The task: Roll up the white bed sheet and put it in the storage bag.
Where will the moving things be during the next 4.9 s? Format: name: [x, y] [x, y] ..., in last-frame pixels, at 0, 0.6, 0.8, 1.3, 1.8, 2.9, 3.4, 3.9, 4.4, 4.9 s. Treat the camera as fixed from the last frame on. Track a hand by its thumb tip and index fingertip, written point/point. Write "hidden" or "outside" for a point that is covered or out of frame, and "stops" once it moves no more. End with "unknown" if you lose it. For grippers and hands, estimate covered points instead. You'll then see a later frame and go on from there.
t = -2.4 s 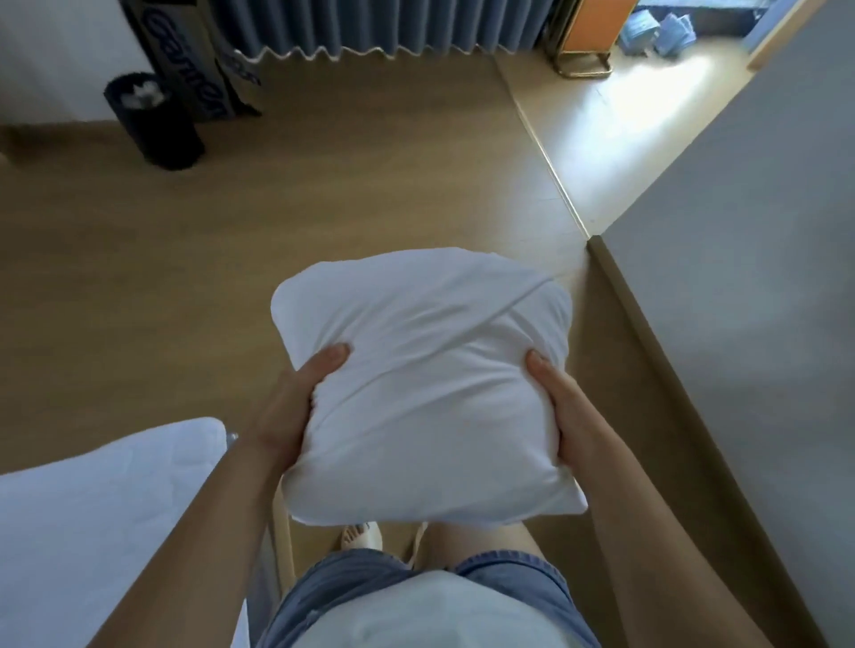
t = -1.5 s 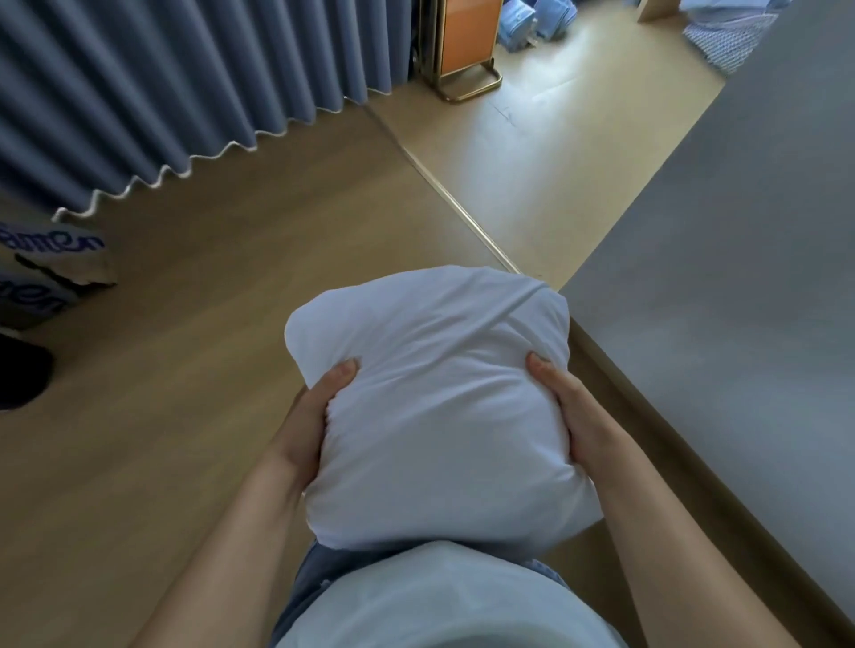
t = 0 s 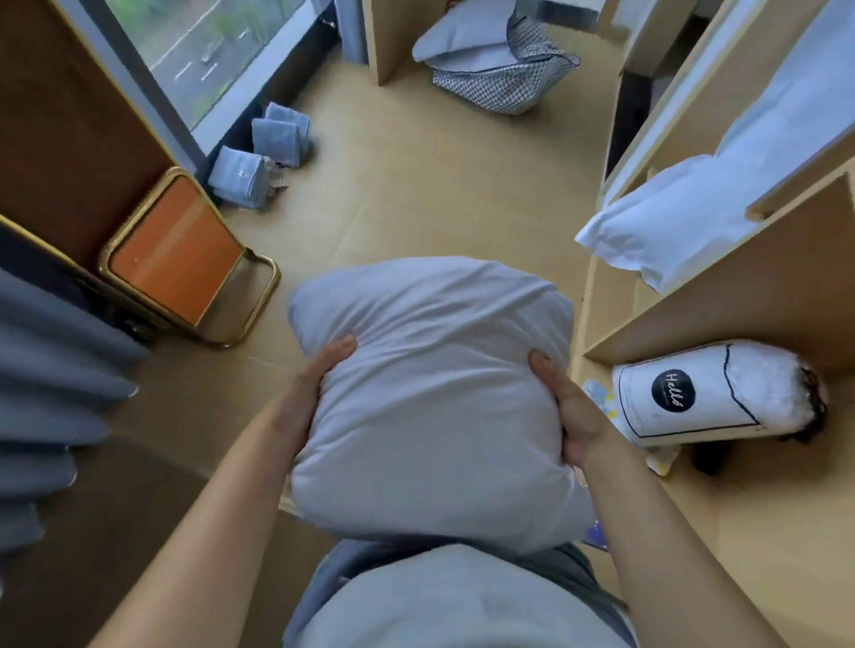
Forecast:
white bed sheet bundle: [438, 401] [478, 190] [476, 138] [505, 59] [508, 86] [478, 122] [477, 114] [502, 79] [504, 85] [500, 89]
houndstooth storage bag: [497, 60] [497, 60] [497, 60] [497, 60] [497, 60] [503, 80] [501, 80] [506, 39] [506, 51] [500, 71]
left hand: [356, 342]/[376, 346] [457, 28]/[450, 72] outside/[449, 21] outside outside [481, 43]/[478, 56] [490, 34]/[484, 49] outside/[511, 6] [523, 3]/[516, 11] [516, 8]/[510, 19]
right hand: [517, 352]/[499, 366] [550, 44]/[535, 90] outside/[523, 36] outside outside/[545, 13] [527, 79]/[535, 70] [539, 64]/[535, 68] [554, 10]/[551, 9] [559, 30]/[554, 25] [540, 43]/[539, 48]

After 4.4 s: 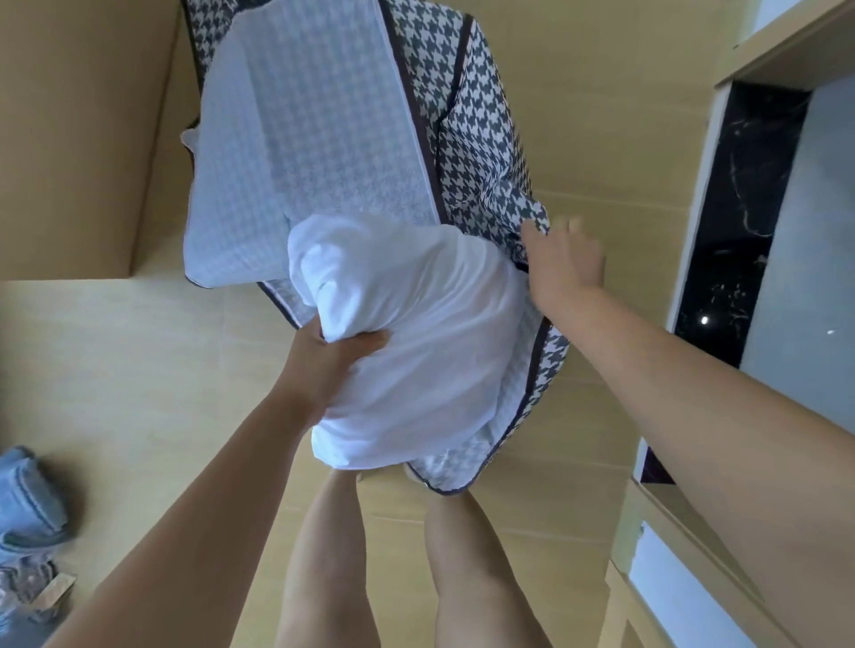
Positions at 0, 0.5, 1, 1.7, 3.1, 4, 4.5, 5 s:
white bed sheet bundle: [407, 341] [396, 355] [396, 363] [388, 223] [349, 134] stops
houndstooth storage bag: [394, 167] [393, 197] [380, 172] [334, 194] [188, 135] [258, 232] [196, 241] hidden
left hand: [390, 341]/[378, 313] [367, 362]/[363, 335] [329, 394]/[340, 359] [364, 169]/[330, 166] [313, 241]/[314, 219] [279, 401]/[283, 426] [161, 385]/[170, 408] unknown
right hand: [551, 262]/[532, 212] [490, 248]/[487, 246] [588, 129]/[595, 101] [490, 67]/[468, 95] [340, 89]/[333, 128] [376, 341]/[357, 332] [409, 336]/[370, 344] unknown

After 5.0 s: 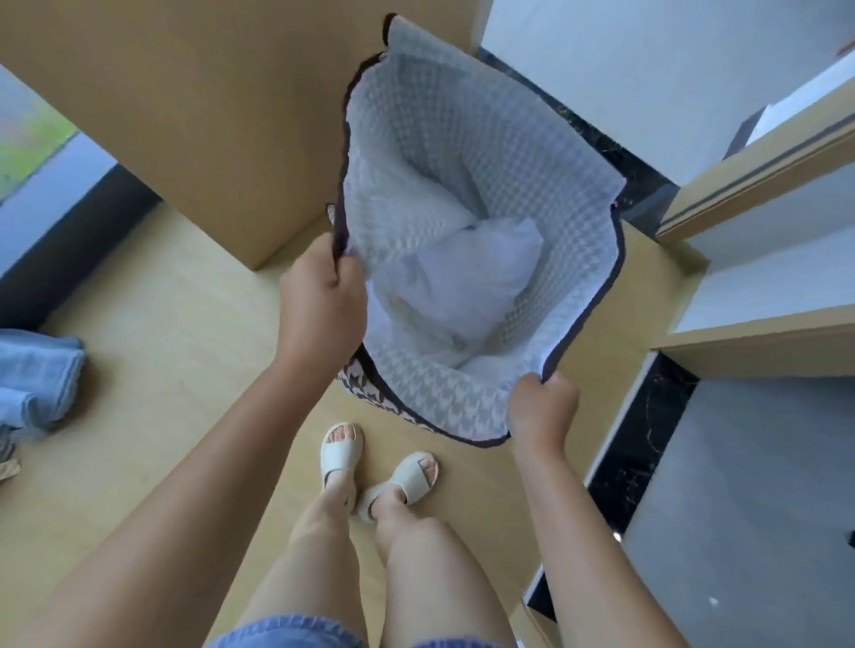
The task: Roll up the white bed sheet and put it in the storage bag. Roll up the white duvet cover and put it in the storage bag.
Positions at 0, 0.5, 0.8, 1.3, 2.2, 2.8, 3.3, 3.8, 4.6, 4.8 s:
houndstooth storage bag: [474, 240] [427, 267] [426, 253] [404, 297] [374, 469] [374, 469] hidden hidden hidden hidden
left hand: [331, 257]/[342, 277] [372, 391]/[325, 383] [319, 368]/[325, 388] [281, 384]/[292, 399] outside outside outside unknown
right hand: [533, 387]/[530, 389] [458, 437]/[458, 442] [443, 437]/[438, 452] [411, 431]/[405, 427] [290, 612]/[278, 600] outside outside unknown

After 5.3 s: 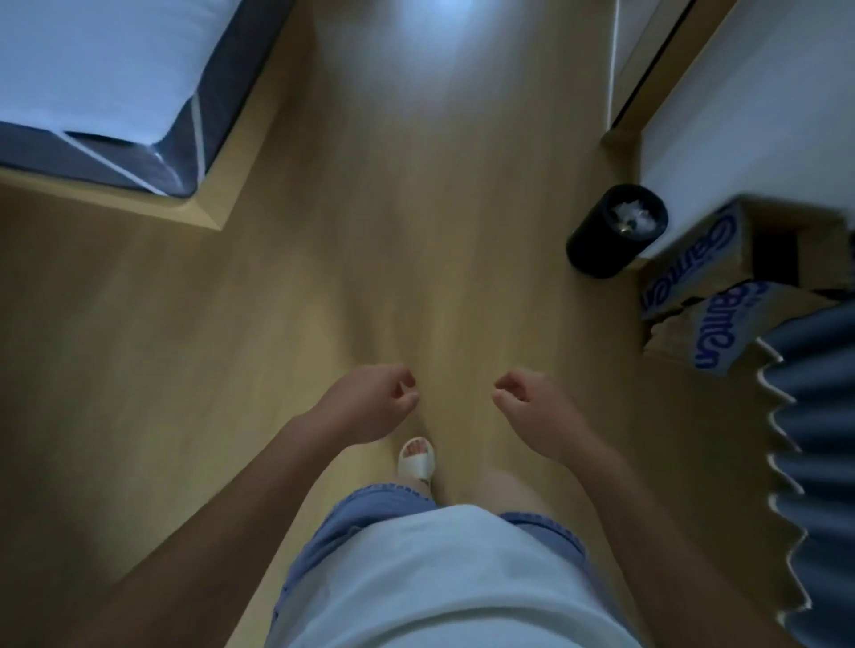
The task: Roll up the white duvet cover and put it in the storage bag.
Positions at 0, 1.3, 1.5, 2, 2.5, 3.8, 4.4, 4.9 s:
left hand: [418, 386]/[412, 378] outside outside outside outside outside outside outside
right hand: [493, 387]/[489, 385] outside outside outside outside outside outside outside

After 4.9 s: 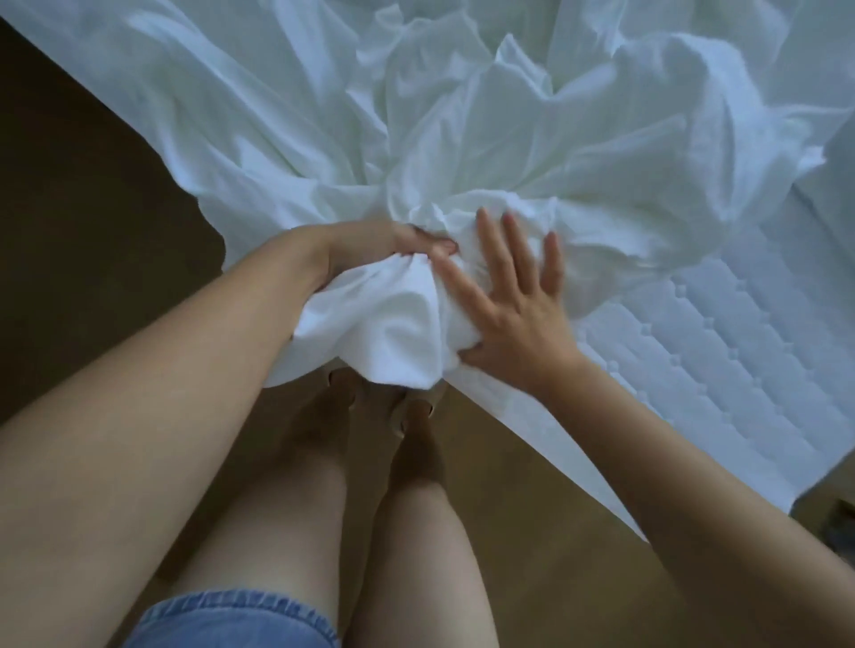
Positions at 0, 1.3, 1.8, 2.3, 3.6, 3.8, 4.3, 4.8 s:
white duvet cover: [468, 174] [487, 131] [494, 125] [574, 149] [647, 233] [638, 229] [610, 253] [651, 195]
left hand: [462, 255]/[458, 275] [390, 220]/[359, 112] [382, 144]/[367, 86] [473, 185]/[503, 158] [654, 265]/[647, 175] [556, 324]/[644, 192] [553, 311]/[564, 192] [651, 225]/[621, 134]
right hand: [441, 339]/[438, 245] [431, 248]/[454, 146] [415, 233]/[453, 131] [453, 237]/[509, 170] [580, 306]/[656, 212] [589, 283]/[640, 191] [579, 241]/[579, 208] [620, 300]/[686, 183]

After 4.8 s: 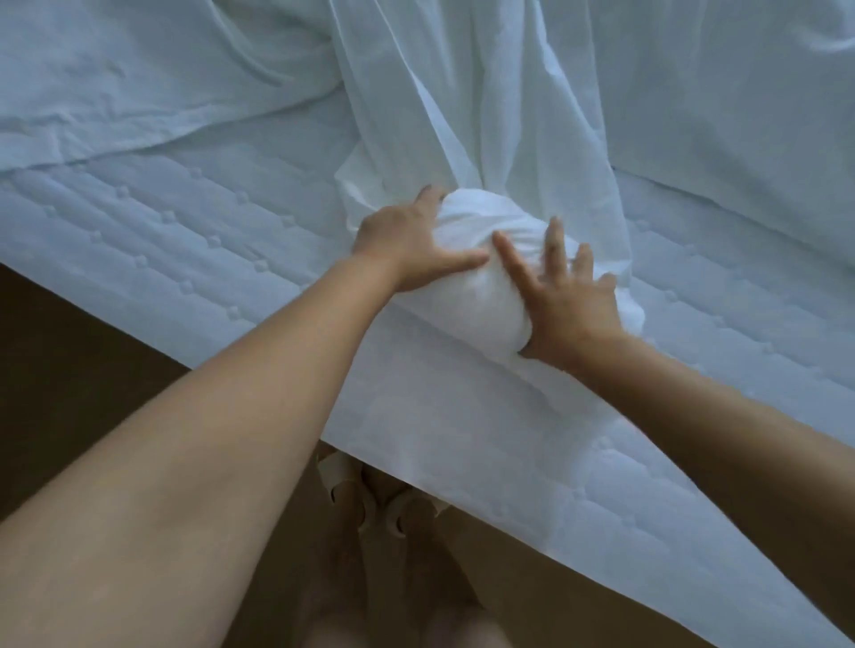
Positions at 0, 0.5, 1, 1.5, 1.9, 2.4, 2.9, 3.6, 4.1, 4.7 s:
white duvet cover: [488, 240] [476, 274] [389, 309] [387, 250] [371, 205] [391, 269] [397, 269] [419, 312] [439, 320] [432, 250]
left hand: [492, 266]/[450, 199] [443, 334]/[437, 258] [377, 406]/[344, 294] [358, 307]/[353, 197] [347, 270]/[344, 171] [352, 336]/[361, 293] [386, 260]/[370, 237] [384, 368]/[406, 322] [402, 311]/[398, 292] [353, 224]/[274, 265]
right hand: [511, 343]/[503, 221] [531, 322]/[469, 253] [434, 334]/[382, 292] [400, 350]/[393, 222] [375, 249]/[379, 178] [403, 324]/[412, 313] [419, 390]/[389, 259] [430, 357]/[413, 321] [433, 465]/[412, 328] [404, 286]/[445, 183]

